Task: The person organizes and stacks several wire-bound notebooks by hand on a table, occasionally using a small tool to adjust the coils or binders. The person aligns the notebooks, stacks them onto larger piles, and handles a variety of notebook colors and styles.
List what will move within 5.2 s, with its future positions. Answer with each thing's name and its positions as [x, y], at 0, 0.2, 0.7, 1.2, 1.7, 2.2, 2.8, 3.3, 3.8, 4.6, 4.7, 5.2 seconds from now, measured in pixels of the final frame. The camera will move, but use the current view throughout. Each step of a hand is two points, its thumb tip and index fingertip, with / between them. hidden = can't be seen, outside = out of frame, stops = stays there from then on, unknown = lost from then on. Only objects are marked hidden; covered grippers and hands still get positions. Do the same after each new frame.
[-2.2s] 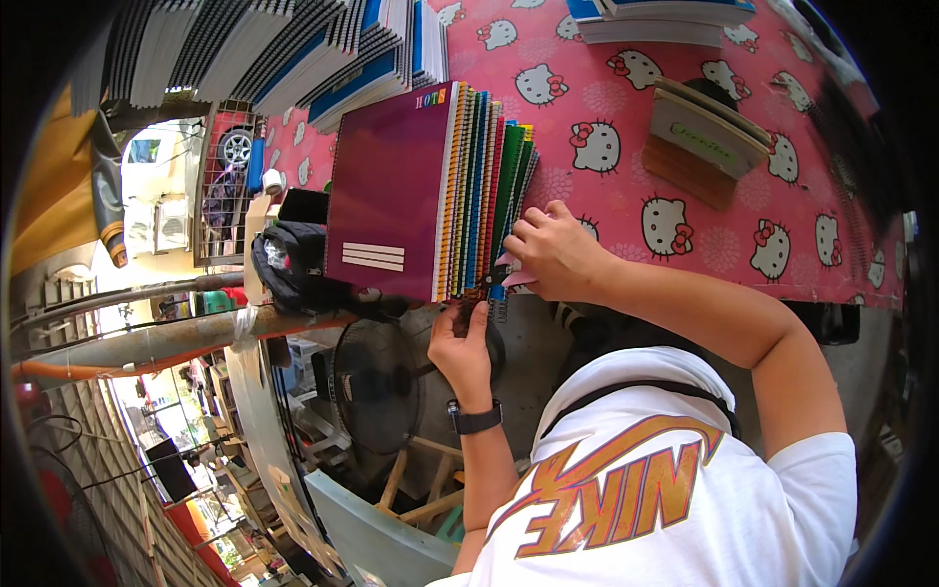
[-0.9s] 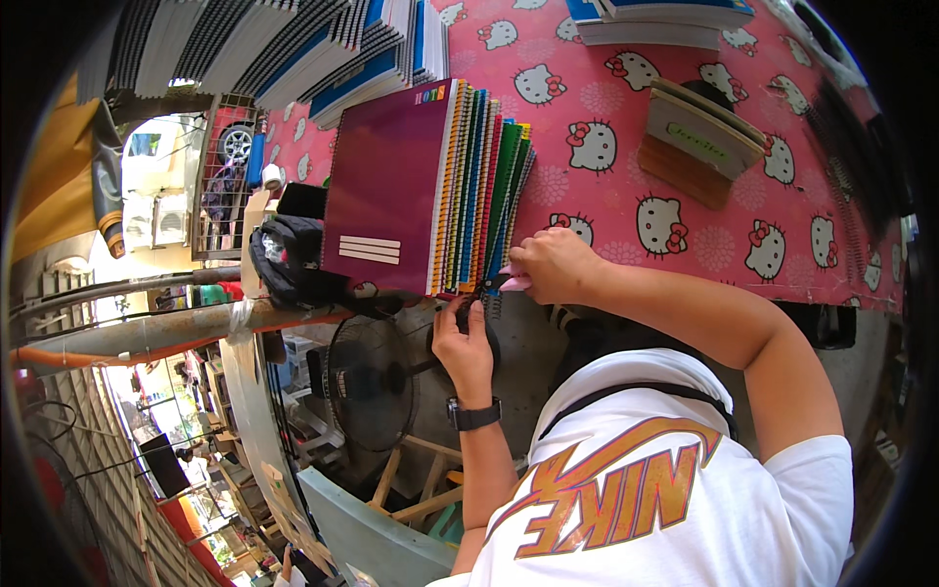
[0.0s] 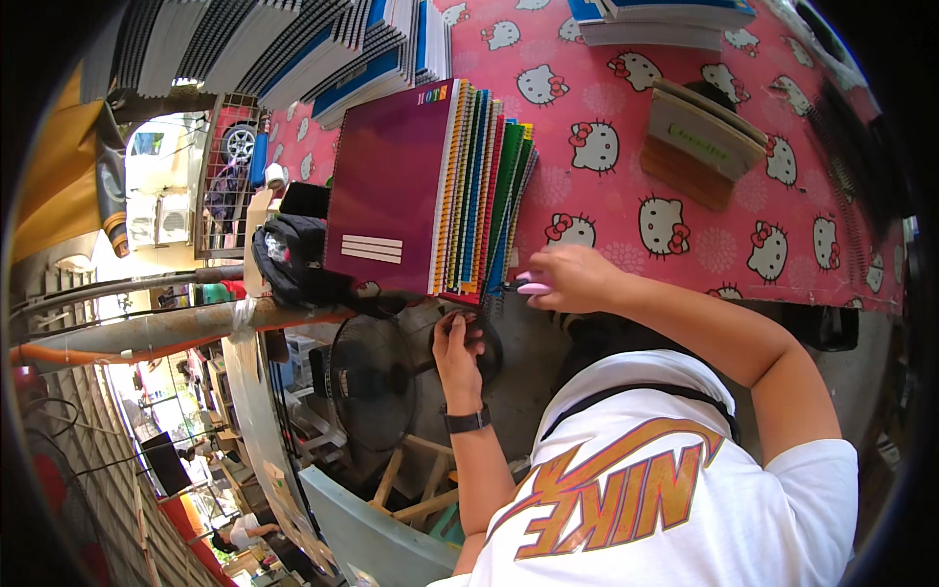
pink-handled cutting pliers: [528, 285] [533, 318] [519, 295] [514, 292] [524, 272] [516, 273] [528, 281] [511, 296] [514, 294] [530, 283] stops
black spiral coil offcuts: [469, 332] [463, 324] [460, 328] [461, 326] [459, 323] [469, 320] [456, 338] [465, 332] [466, 329] [485, 321] stops
left hand: [459, 316]/[460, 311] [467, 313]/[468, 308] [472, 316]/[468, 311] [474, 315]/[469, 310] [473, 312]/[466, 307] [484, 294]/[467, 303] [477, 316]/[462, 319] [471, 314]/[477, 315] [474, 313]/[476, 315] [497, 305]/[500, 311] stops
right hand: [529, 296]/[540, 274] [518, 327]/[532, 341] [518, 302]/[526, 276] [513, 300]/[522, 279] [524, 280]/[533, 255] [515, 275]/[525, 251] [527, 283]/[533, 259] [515, 297]/[521, 274] [511, 300]/[529, 286] [548, 278]/[543, 262] [548, 276]/[542, 260] [529, 290]/[537, 267]

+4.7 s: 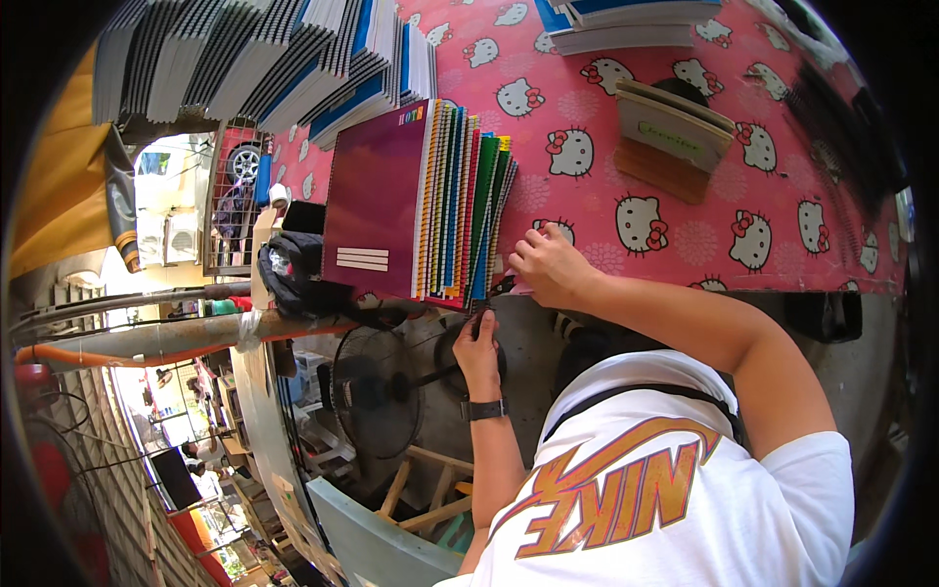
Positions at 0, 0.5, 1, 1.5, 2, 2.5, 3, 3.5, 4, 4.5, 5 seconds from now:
pink-handled cutting pliers: [512, 286] [510, 291] [516, 280] [585, 204] [585, 204] [585, 204] [585, 204] [585, 204] [579, 211] [559, 227] [465, 293]
bunch of spiral notebooks, maroon front and blue back: [474, 210] [474, 210] [474, 210] [474, 210] [474, 210] [474, 210] [474, 210] [479, 210] [453, 219] [465, 220] [467, 211]
bunch of spiral notebooks, purple, yellow and green: hidden hidden hidden hidden hidden hidden [498, 183] [503, 193] [470, 227] [484, 226] [489, 206]
black spiral coil offcuts: [475, 327] [474, 330] [475, 332] [499, 328] [748, 163] hidden hidden hidden hidden hidden hidden
left hand: [487, 310]/[489, 317] [484, 314]/[486, 316] [483, 316]/[487, 317] [514, 313]/[510, 309] [628, 279]/[631, 239] [415, 334]/[391, 324] [383, 317]/[373, 312] [395, 302]/[411, 274] [407, 288]/[323, 272] [444, 289]/[392, 226] [422, 273]/[381, 233]
right hand: [532, 280]/[525, 265] [514, 295]/[521, 273] [525, 283]/[529, 258] [561, 260]/[554, 243] [768, 134]/[749, 132] unknown

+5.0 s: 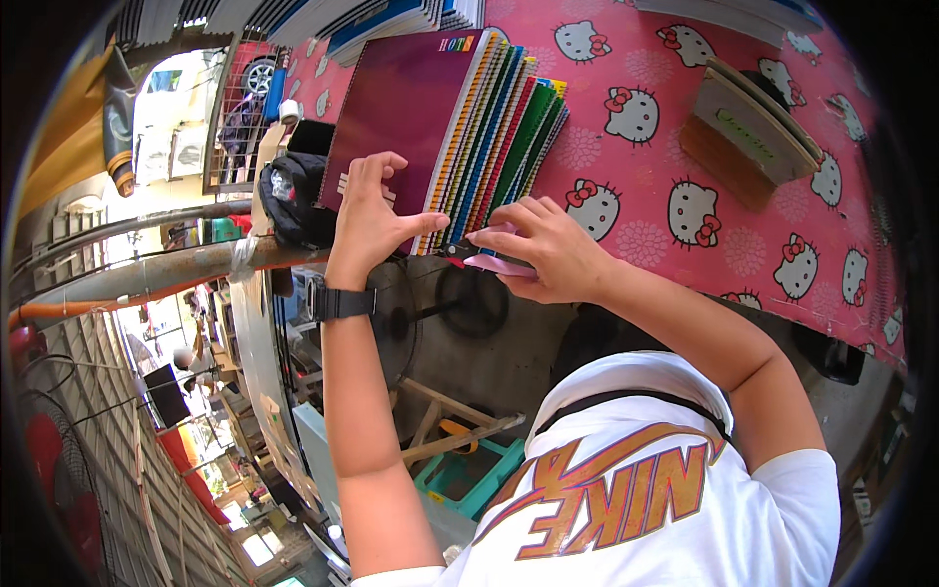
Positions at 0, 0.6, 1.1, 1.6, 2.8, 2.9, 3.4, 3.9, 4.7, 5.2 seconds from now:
pink-handled cutting pliers: [493, 255] [489, 263] [486, 266] [491, 260] [510, 250] [510, 252] [512, 260] [521, 269] [525, 253] [528, 246]
right hand: [505, 269]/[477, 241] [502, 274]/[482, 242] [491, 278]/[477, 259] [507, 275]/[492, 249] [524, 262]/[504, 238] [524, 264]/[504, 241] [526, 270]/[507, 246] [527, 280]/[513, 254] [529, 266]/[519, 242] [538, 264]/[528, 240]

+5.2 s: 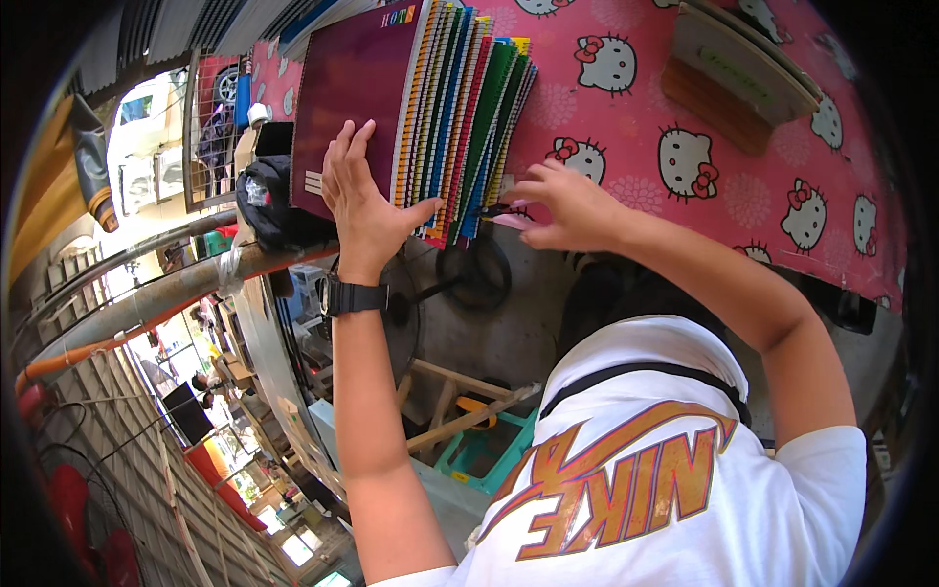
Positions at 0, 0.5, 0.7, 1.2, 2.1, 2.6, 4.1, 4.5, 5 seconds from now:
pink-handled cutting pliers: [509, 217] [501, 249] [507, 255] [520, 234] [532, 237] [613, 146] [597, 148] stops
bunch of spiral notebooks, maroon front and blue back: [368, 113] [368, 113] [368, 113] [368, 113] [368, 113] [368, 113] [375, 108] [356, 104] [262, 126]
right hand: [524, 234]/[511, 210] [505, 256]/[499, 237] [505, 264]/[504, 259] [535, 248]/[517, 226] [525, 234]/[521, 236] [613, 171]/[611, 137] [416, 126]/[470, 102] [383, 92]/[452, 77] [339, 194]/[316, 78]

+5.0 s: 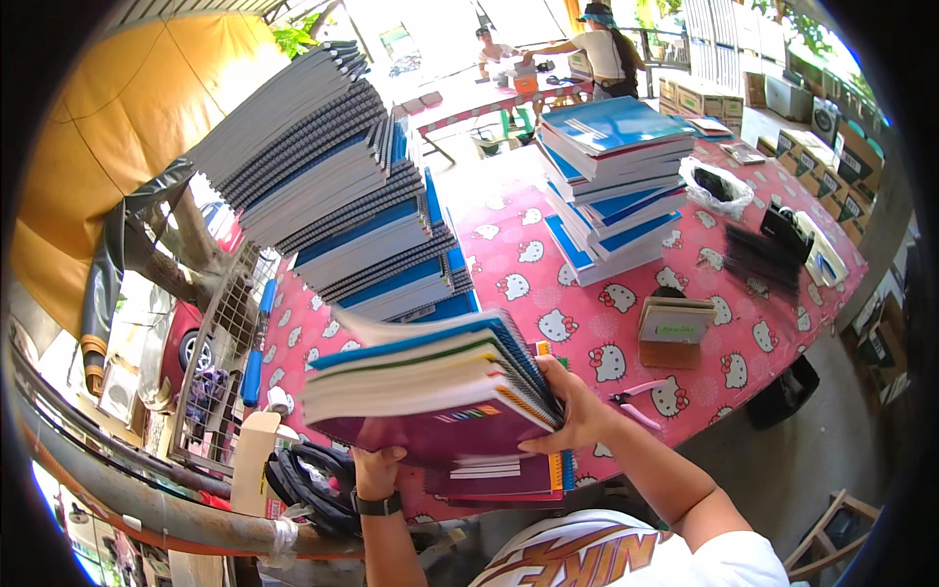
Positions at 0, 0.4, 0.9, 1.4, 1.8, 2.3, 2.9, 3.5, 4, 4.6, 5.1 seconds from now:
bunch of spiral notebooks, maroon front and blue back: [428, 399] [458, 407] [464, 400] [464, 388] [465, 385] [474, 412] outside [270, 81] hidden hidden hidden
bunch of spiral notebooks, maroon front and blue back: [496, 468] [496, 468] [496, 468] [496, 468] [496, 468] [496, 468] [496, 468] [496, 468] [496, 468] [491, 422] [494, 422]
left hand: [400, 450]/[387, 408] [432, 445]/[401, 410] [444, 449]/[414, 412] [447, 438]/[424, 409] [455, 438]/[430, 409] [472, 437]/[456, 378] unknown
right hand: [521, 453]/[514, 369] [521, 423]/[527, 358] [524, 419]/[529, 302] [534, 382]/[535, 298] [535, 385]/[529, 308] [593, 410]/[577, 299] unknown

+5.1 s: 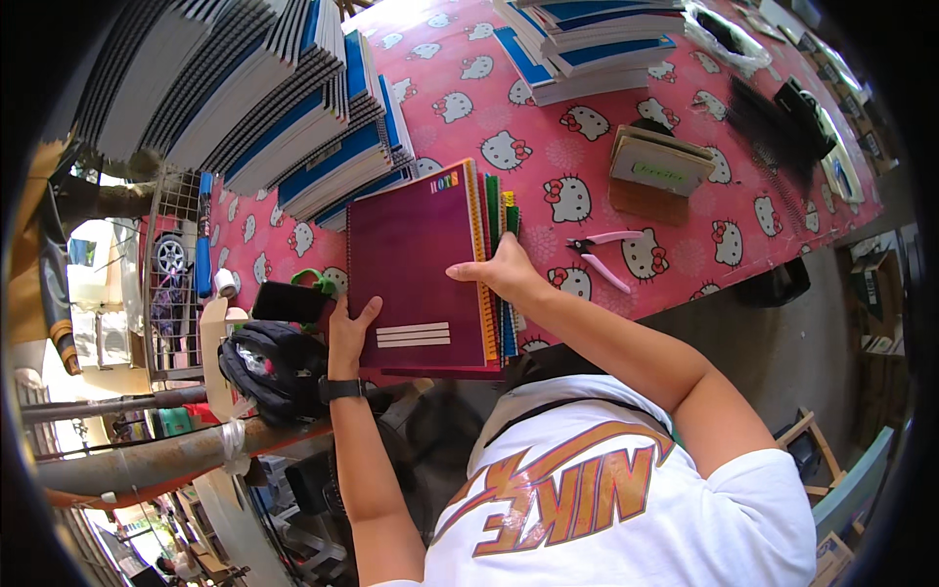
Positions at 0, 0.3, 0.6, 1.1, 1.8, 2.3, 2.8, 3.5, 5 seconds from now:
bunch of spiral notebooks, maroon front and blue back: [423, 273] [407, 271] [356, 259] [403, 257] [476, 311] [517, 156] [472, 90] [472, 104] [454, 105]
left hand: [375, 295]/[361, 282] [356, 292]/[357, 283] [352, 317]/[339, 272] [401, 315]/[375, 269] [401, 326]/[365, 296] [442, 213]/[399, 196] [446, 134]/[429, 125] [441, 175]/[440, 171] [371, 244]/[364, 233]
right hand: [446, 265]/[481, 242] [434, 282]/[459, 228] [476, 301]/[459, 201] [487, 271]/[502, 165] [561, 266]/[548, 226] [611, 165]/[579, 142] [528, 101]/[529, 80] [547, 137]/[547, 132] [549, 195]/[546, 188]

